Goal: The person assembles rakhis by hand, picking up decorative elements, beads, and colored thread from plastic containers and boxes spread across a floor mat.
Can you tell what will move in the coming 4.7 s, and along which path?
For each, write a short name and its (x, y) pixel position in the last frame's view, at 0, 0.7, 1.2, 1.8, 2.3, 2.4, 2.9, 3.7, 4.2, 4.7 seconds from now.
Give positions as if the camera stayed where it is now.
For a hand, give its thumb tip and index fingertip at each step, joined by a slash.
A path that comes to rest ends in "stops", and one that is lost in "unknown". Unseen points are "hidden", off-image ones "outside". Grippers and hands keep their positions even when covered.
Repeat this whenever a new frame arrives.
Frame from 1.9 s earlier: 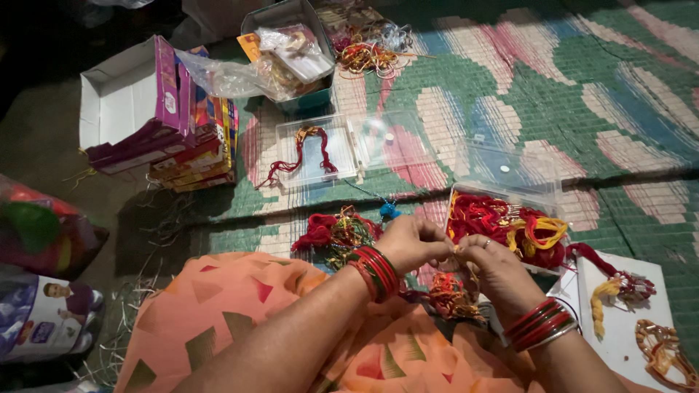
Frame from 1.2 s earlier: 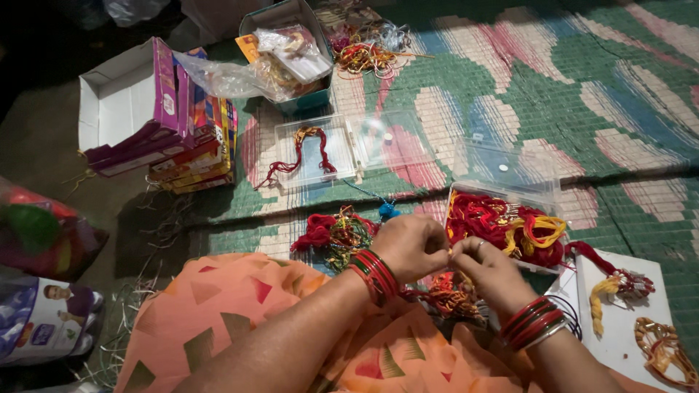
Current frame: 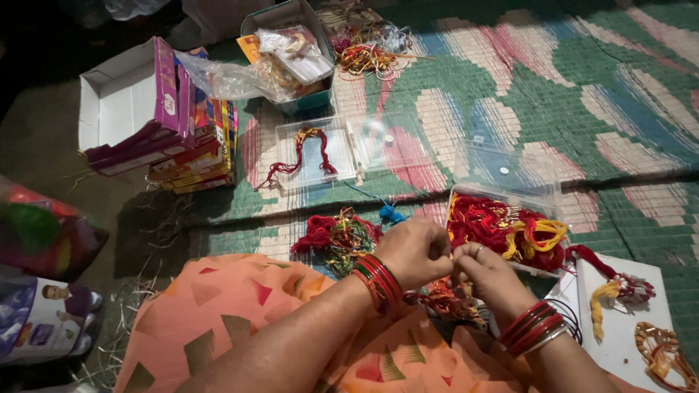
left hand: (449, 261)/(439, 255) (451, 262)/(440, 258) (450, 254)/(440, 253) (450, 256)/(445, 251) (444, 251)/(436, 245) (445, 252)/(436, 246) (446, 252)/(444, 246) (442, 248)/(439, 250) (442, 247)/(434, 256) (443, 256)/(432, 262)

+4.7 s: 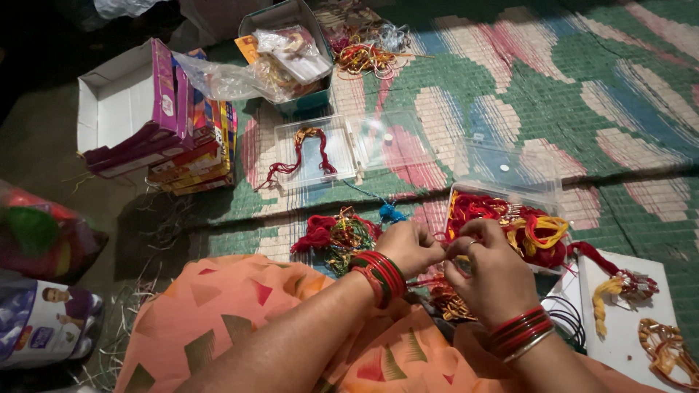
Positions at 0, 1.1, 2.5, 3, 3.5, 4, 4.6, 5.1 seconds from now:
left hand: (442, 254)/(431, 260) (442, 244)/(434, 255) (443, 257)/(431, 261) (446, 257)/(441, 263) (443, 241)/(439, 248) (447, 251)/(440, 256) (446, 252)/(435, 260) (444, 247)/(439, 248)

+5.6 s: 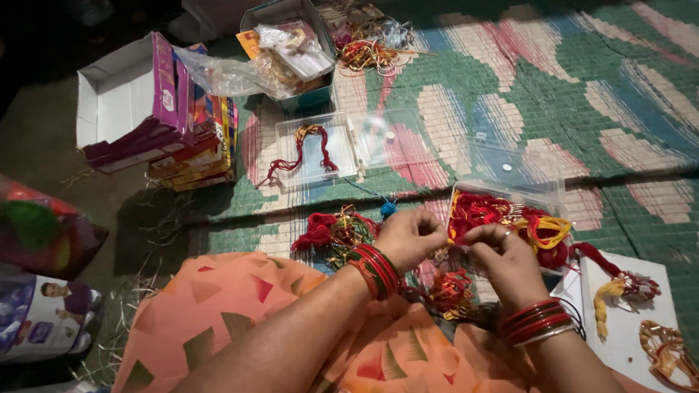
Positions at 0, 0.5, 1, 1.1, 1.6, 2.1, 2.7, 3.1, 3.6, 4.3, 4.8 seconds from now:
right hand: (473, 247)/(470, 240) (455, 252)/(458, 246) (455, 250)/(457, 243) (461, 247)/(460, 244) (456, 255)/(459, 249) (449, 260)/(456, 252) (451, 264)/(463, 255) (461, 249)/(461, 246) (450, 258)/(458, 248) (465, 249)/(459, 249) (456, 251)/(464, 245)

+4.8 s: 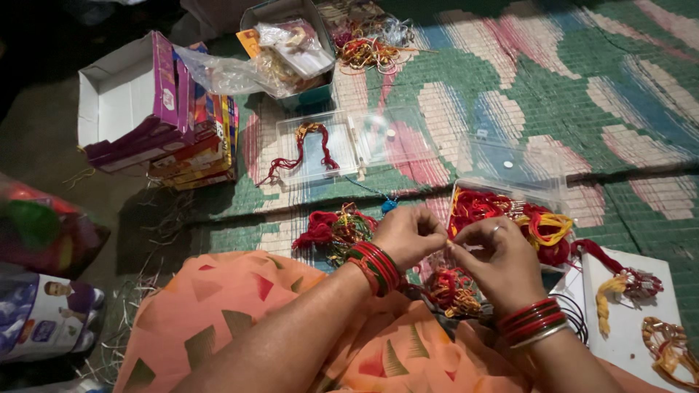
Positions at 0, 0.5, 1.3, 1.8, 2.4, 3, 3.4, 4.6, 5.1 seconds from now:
right hand: (455, 249)/(463, 243) (450, 257)/(458, 247) (451, 250)/(459, 241) (457, 242)/(462, 235) (452, 250)/(455, 243) (459, 248)/(461, 240) (457, 245)/(456, 240) (458, 247)/(458, 246) (456, 254)/(453, 255)

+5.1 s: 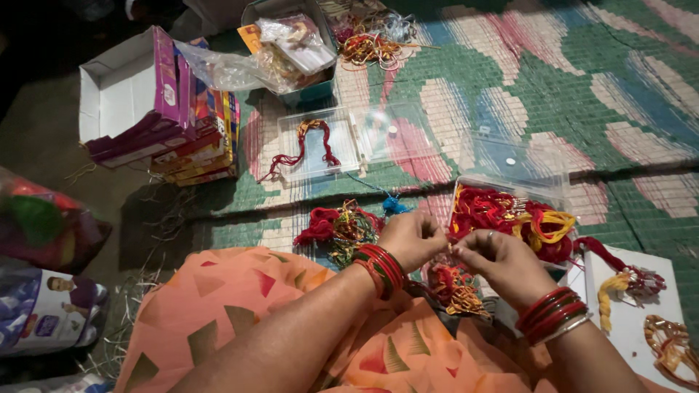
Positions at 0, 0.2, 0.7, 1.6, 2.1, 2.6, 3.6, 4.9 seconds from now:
yellow-orange thread rakhi: (451, 248) (452, 249) (460, 242) (487, 233) (472, 253) (444, 244) (451, 243) (454, 243)
left hand: (444, 238)/(437, 243) (445, 238)/(436, 245) (441, 245)/(432, 250) (451, 232)/(453, 239) (449, 239)/(449, 241) (442, 219)/(440, 225) (447, 235)/(443, 241) (447, 238)/(441, 240)
right hand: (460, 252)/(456, 253) (459, 257)/(465, 260) (491, 223)/(483, 220) (559, 202)/(549, 211) (506, 213)/(505, 213) (461, 248)/(454, 245) (459, 247)/(454, 252) (468, 244)/(456, 255)

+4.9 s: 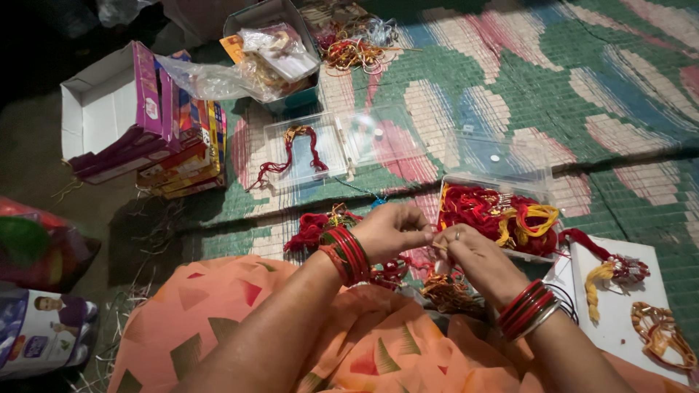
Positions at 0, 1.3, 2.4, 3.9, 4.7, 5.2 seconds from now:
yellow-orange thread rakhi: (439, 242) (430, 240) (430, 220) (429, 234) (408, 241) (404, 239)
left hand: (431, 238)/(426, 239) (431, 239)/(425, 243) (377, 198)/(375, 198) (430, 220)/(393, 228) (375, 195)/(368, 203) (369, 200)/(360, 212)
right hand: (453, 243)/(442, 254) (441, 249)/(432, 240) (477, 238)/(482, 234) (448, 242)/(429, 258) (438, 255)/(446, 282) (437, 255)/(427, 280)

